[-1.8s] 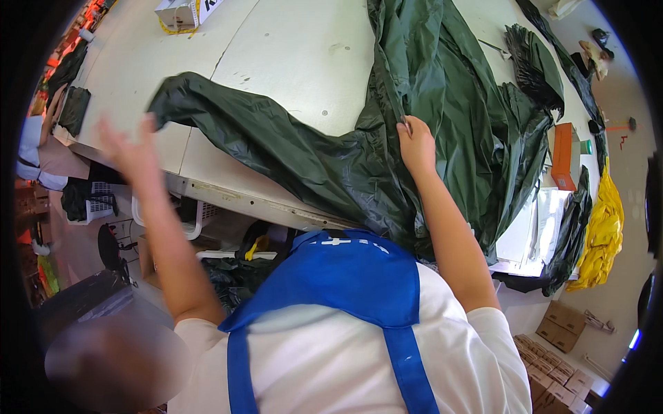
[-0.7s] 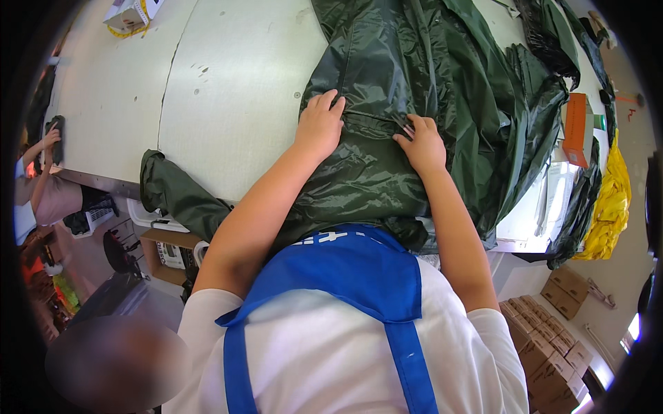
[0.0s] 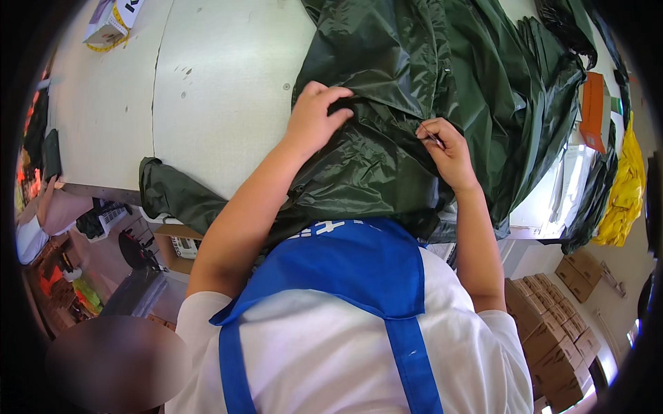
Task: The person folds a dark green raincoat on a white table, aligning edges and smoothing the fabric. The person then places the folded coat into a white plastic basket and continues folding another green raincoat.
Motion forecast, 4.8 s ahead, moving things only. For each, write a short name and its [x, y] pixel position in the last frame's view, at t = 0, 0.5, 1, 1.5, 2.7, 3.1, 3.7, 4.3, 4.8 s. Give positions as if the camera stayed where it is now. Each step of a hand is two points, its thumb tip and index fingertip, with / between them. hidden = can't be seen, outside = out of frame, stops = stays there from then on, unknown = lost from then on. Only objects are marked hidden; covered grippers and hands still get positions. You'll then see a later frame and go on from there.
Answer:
dark green raincoat: [404, 119] [419, 127] [407, 118] [399, 101] [378, 110] [377, 121] [397, 128] [376, 108] [373, 98]
small metal thread snips: [433, 138] [460, 170] [482, 150] [538, 111] [451, 121] [479, 142] [481, 100] [479, 64] [490, 89]
left hand: [347, 117]/[348, 90] [327, 132]/[332, 125] [339, 144]/[342, 146] [225, 133]/[231, 121] [358, 110]/[364, 94] [319, 122]/[326, 96] [302, 138]/[282, 106] [390, 154]/[382, 145] [387, 55]/[372, 36]
right hand: [425, 143]/[423, 136] [444, 159]/[443, 155] [465, 153]/[459, 139] [516, 99]/[540, 107] [456, 129]/[453, 113] [480, 144]/[481, 130] [484, 195]/[484, 187] [471, 65]/[466, 55] [447, 189]/[429, 175]

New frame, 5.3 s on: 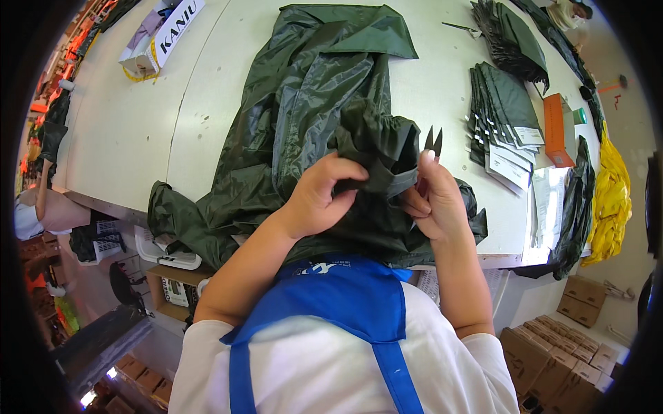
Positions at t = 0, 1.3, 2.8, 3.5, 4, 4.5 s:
dark green raincoat: [316, 150] [305, 181] [302, 182] [303, 178] [306, 179] [307, 181]
small metal thread snips: [432, 148] [453, 184] [439, 212] [436, 261] [402, 232] [400, 233]
left hand: [350, 190]/[358, 171] [344, 189]/[350, 191] [362, 218]/[370, 206] [364, 235]/[371, 214] [365, 238]/[372, 217] [368, 242]/[376, 220]
right hand: [426, 158]/[406, 159] [429, 189]/[422, 184] [401, 221]/[401, 208] [397, 280]/[413, 237] [401, 242]/[415, 221] [397, 245]/[411, 224]

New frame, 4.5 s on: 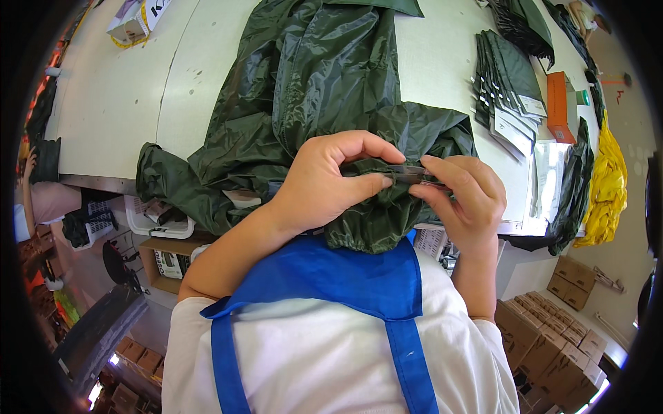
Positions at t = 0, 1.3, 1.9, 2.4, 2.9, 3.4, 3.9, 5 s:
dark green raincoat: [316, 116] [319, 114] [318, 118] [318, 109] [316, 103] [331, 104] stops
small metal thread snips: [420, 175] [470, 187] [420, 178] [461, 197] [514, 153] [536, 171] [437, 182] [416, 161]
left hand: [384, 185]/[393, 161] [387, 184]/[392, 160] [388, 189]/[397, 164] [392, 177]/[395, 161] [375, 145]/[370, 143] [379, 144]/[376, 146] [369, 145]/[371, 149] [371, 146]/[367, 148]
right hand: [416, 188]/[433, 164] [435, 175]/[441, 161] [422, 189]/[434, 168] [412, 201]/[432, 170] [489, 152]/[478, 152] [528, 179]/[533, 174] [430, 196]/[444, 167] [414, 176]/[409, 150]

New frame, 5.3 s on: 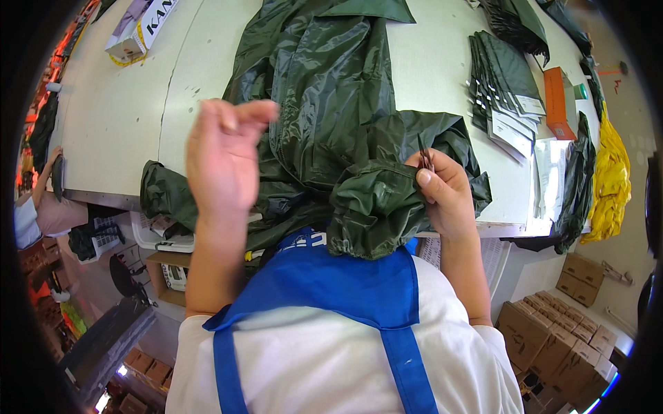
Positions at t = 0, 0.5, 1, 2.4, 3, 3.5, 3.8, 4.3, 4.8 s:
dark green raincoat: [321, 132] [316, 123] [317, 130] [304, 118] [307, 134] [346, 109] [344, 108] [341, 142] [318, 147]
small metal thread snips: [425, 158] [415, 130] [419, 133] hidden hidden hidden [388, 229] [419, 204] [446, 183]
left hand: [236, 108]/[249, 102] [373, 181]/[377, 173] [171, 90]/[142, 82] [330, 161]/[317, 128] [239, 180]/[223, 157] [375, 245]/[380, 233] [258, 99]/[246, 79] [262, 193]/[246, 168] [192, 162]/[186, 157]
right hand: [416, 175]/[408, 169] [412, 147]/[394, 153] [414, 150]/[394, 152] [394, 187]/[397, 178] [342, 200]/[338, 194] [465, 121]/[466, 117] [397, 229]/[385, 216] [529, 153]/[525, 146] [450, 185]/[440, 177]

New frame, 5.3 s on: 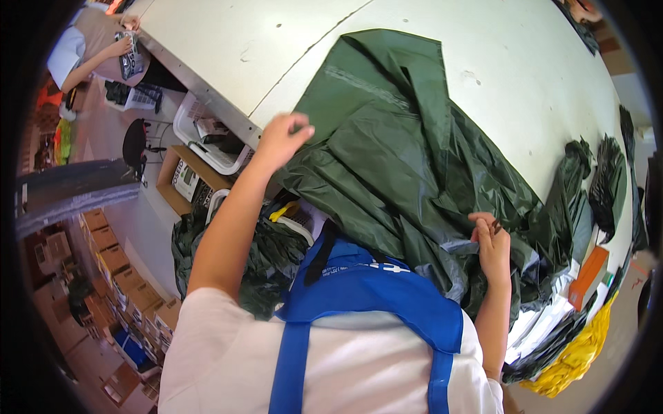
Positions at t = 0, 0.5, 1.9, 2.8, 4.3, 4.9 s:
dark green raincoat: [409, 176] [407, 157] [431, 168] [437, 183] [478, 184] [459, 184]
small metal thread snips: [495, 227] [429, 154] [468, 200] [459, 252] hidden [445, 172]
left hand: [310, 135]/[301, 124] [351, 77]/[358, 70] [380, 127]/[392, 99] [454, 209]/[444, 174] [343, 156]/[365, 145] [400, 172]/[395, 152]
right hand: [479, 222]/[473, 218] [414, 150]/[408, 134] [462, 210]/[472, 194] [460, 248]/[459, 229] [621, 175]/[618, 158] [438, 180]/[436, 171]

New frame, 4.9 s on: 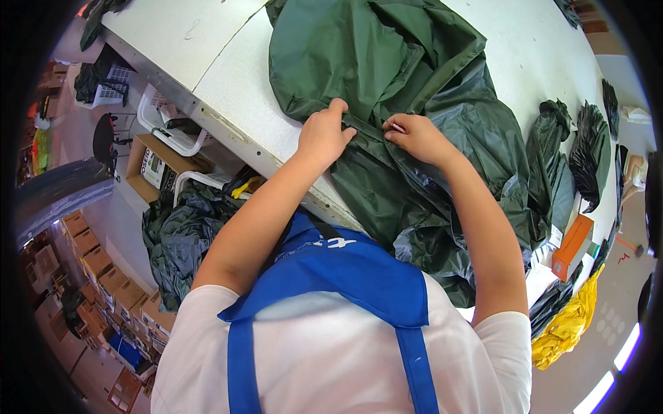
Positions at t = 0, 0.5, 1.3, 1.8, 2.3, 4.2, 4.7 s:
dark green raincoat: [414, 140] [407, 139] [417, 145] [431, 146] [433, 148] [448, 184] [462, 199]
small metal thread snips: [398, 127] [397, 129] [459, 146] [458, 177] [452, 183] [466, 254] hidden
left hand: [348, 130]/[341, 109] [349, 138]/[334, 129] [397, 147]/[396, 143] [420, 171]/[416, 168] [421, 180]/[417, 174] [371, 24]/[381, 11] outside
right hand: [390, 135]/[388, 128] [387, 142]/[386, 141] [438, 155]/[440, 135] [440, 186]/[450, 171] [439, 193]/[444, 177] [460, 264]/[475, 249] [499, 320]/[513, 318]

